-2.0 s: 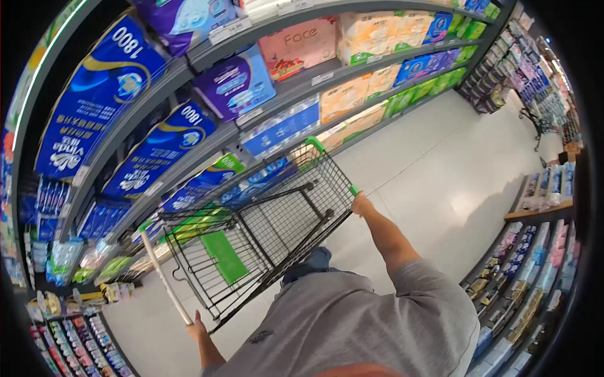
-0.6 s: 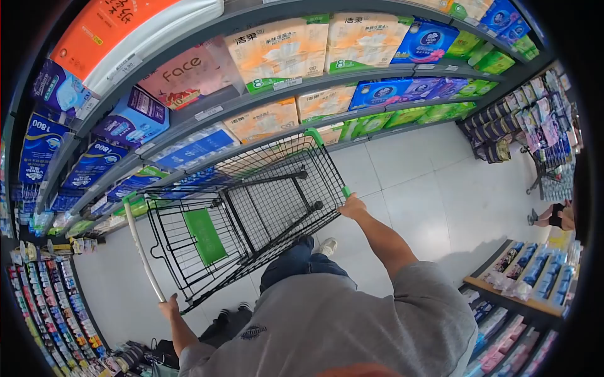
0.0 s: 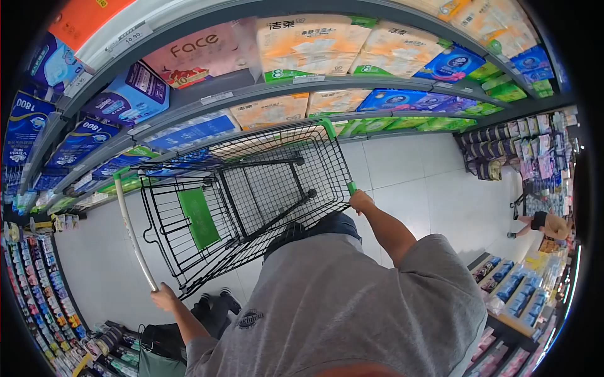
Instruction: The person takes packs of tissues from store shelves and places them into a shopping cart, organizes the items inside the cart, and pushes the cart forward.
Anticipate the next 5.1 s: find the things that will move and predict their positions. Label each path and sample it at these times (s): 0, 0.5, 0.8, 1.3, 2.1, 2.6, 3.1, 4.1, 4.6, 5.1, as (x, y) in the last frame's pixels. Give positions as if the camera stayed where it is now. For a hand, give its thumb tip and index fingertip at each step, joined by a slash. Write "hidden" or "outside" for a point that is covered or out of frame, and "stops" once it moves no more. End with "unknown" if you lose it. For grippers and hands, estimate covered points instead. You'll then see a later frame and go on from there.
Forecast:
black wire shopping cart with green trim: (241, 203) (257, 185) (285, 167) (285, 167) (285, 167) (285, 167) (243, 185) (297, 184) (363, 171) (388, 163)
peach tissue pack with green corners: (310, 47) (310, 47) (310, 47) (297, 52) (272, 151) (273, 208) (271, 189) stops
left hand: (162, 284)/(155, 291) (165, 272)/(154, 285) (235, 110)/(215, 97) (282, 51)/(276, 46) (201, 173)/(203, 161) (238, 195)/(240, 195) (266, 225)/(265, 222) (275, 248)/(273, 243) (315, 235)/(309, 242) (335, 208)/(325, 207)
right hand: (353, 201)/(355, 201) (364, 195)/(366, 193) (360, 75)/(369, 61) (346, 49)/(352, 37) (317, 137)/(321, 120) (270, 182)/(278, 174) (303, 195)/(305, 191) (366, 204)/(371, 209) (391, 205)/(390, 200) (415, 182)/(407, 183)

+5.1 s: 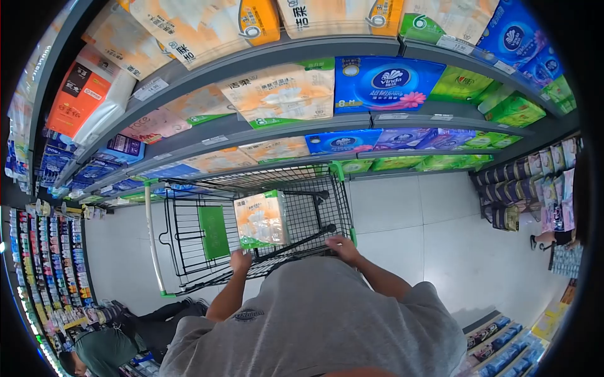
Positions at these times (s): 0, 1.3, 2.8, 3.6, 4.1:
peach tissue pack with green corners: (281, 94) (285, 108) (251, 221) stops
left hand: (248, 253)/(243, 249) (249, 128)/(241, 116) (246, 265)/(247, 262) (245, 259)/(246, 258) (240, 254)/(242, 253)
right hand: (327, 242)/(326, 242) (324, 117)/(330, 100) (284, 252)/(291, 250) (287, 273)/(301, 263) (282, 271)/(294, 263)

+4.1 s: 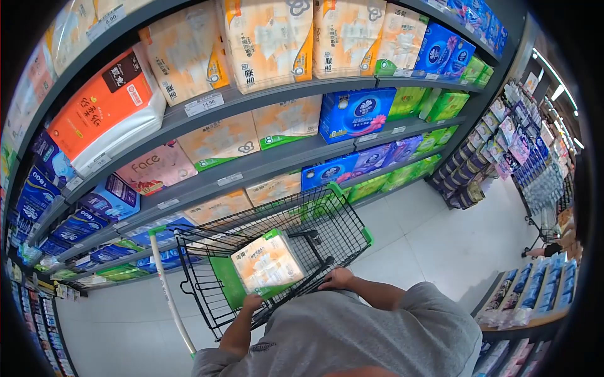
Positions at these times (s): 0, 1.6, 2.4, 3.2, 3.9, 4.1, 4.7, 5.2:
black wire shopping cart with green trim: (267, 256) (286, 248) (286, 248) (286, 248) (280, 246) (336, 196) stops
peach tissue pack with orange corners: (270, 42) (273, 41) (267, 153) (307, 237) stops
peach tissue pack with orange corners: (348, 38) (348, 38) (348, 38) (348, 38) (348, 38) (348, 38) (332, 37) (338, 33)
left hand: (262, 300)/(262, 299) (251, 68)/(235, 54) (231, 172)/(218, 174) (303, 251)/(289, 247) (275, 266)/(271, 264) (283, 183)/(279, 177) (338, 42)/(318, 27) (343, 55)/(323, 31)
right hand: (320, 290)/(326, 283) (307, 57)/(310, 41) (329, 148)/(326, 111) (320, 236)/(327, 229) (341, 250)/(343, 248) (346, 188)/(348, 184) (375, 42)/(377, 33) (378, 54)/(385, 45)

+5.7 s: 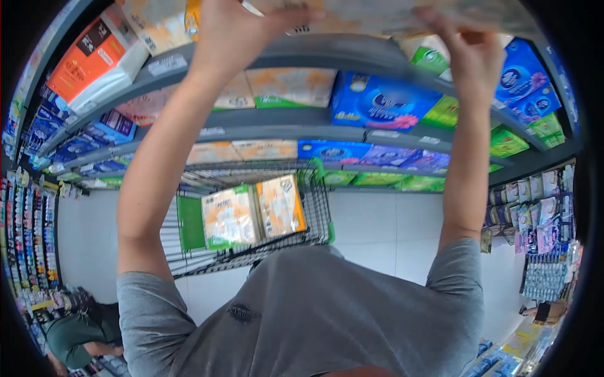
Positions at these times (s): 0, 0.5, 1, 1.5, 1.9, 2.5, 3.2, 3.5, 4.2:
black wire shopping cart with green trim: (243, 217) (243, 217) (243, 217) (224, 203) (213, 222) (246, 225) (297, 226) stops
peach tissue pack with orange corners: (363, 17) (273, 184) (277, 204) (292, 215) stops
peach tissue six-pack with green label: (434, 52) (434, 52) (434, 52) (434, 52) (434, 52) (434, 52) (434, 52) (434, 52) (446, 23)
left hand: (321, 14)/outside (262, 203)/(251, 189) (270, 216)/(263, 212) (250, 261)/(248, 255) (241, 263)/(238, 265) (248, 267)/(244, 275) (295, 275)/(289, 279) (306, 273)/(299, 278) (445, 33)/(428, 8)
right hand: (431, 15)/(446, 12) (287, 180)/(297, 171) (285, 196)/(295, 196) (299, 238)/(305, 237) (312, 246)/(317, 248) (331, 258)/(334, 259) (379, 259)/(374, 255) (388, 253)/(386, 251) (481, 63)/(486, 55)

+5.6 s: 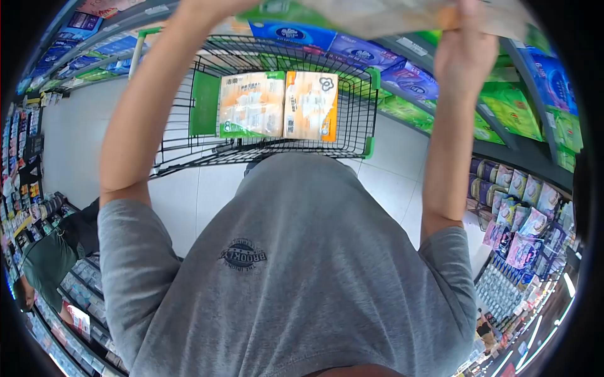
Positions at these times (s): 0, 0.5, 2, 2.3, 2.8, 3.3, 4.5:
black wire shopping cart with green trim: (264, 106) (264, 106) (264, 106) (264, 106) (256, 107) (249, 100) (294, 153)
peach tissue six-pack with green label: (387, 17) (295, 86) (352, 107) (359, 96) (421, 134) stops
left hand: outside (277, 105)/(260, 64) (376, 75)/(362, 78) (343, 98)/(335, 94) (207, 155)/(204, 155) (228, 154)/(226, 154) (270, 185)/(264, 185)
right hand: (443, 7)/outside (319, 100)/(320, 92) (370, 121)/(355, 118) (376, 127)/(364, 129) (372, 146)/(363, 156) unknown

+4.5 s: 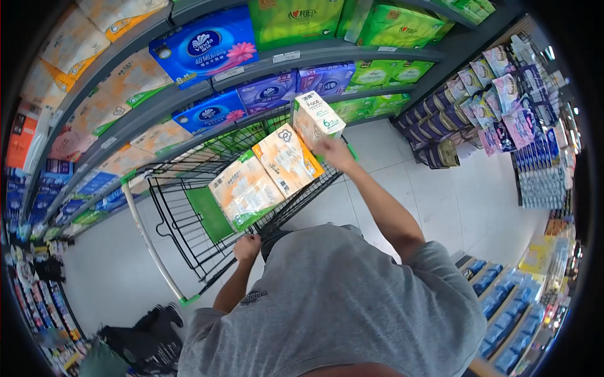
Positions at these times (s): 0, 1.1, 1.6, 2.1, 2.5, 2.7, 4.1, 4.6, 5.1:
black wire shopping cart with green trim: (241, 193) (287, 171) (278, 156) (289, 126) stops
blue Vinda tissue pack: outside outside outside outside outside outside hidden (287, 137) (286, 170)
left hand: (255, 236)/(252, 240) (278, 222)/(274, 224) (274, 214)/(271, 217) (278, 185)/(275, 185) outside outside unknown
right hand: (313, 156)/(317, 157) (355, 187)/(354, 181) (354, 183)/(359, 177) (344, 139)/(346, 136) outside outside unknown

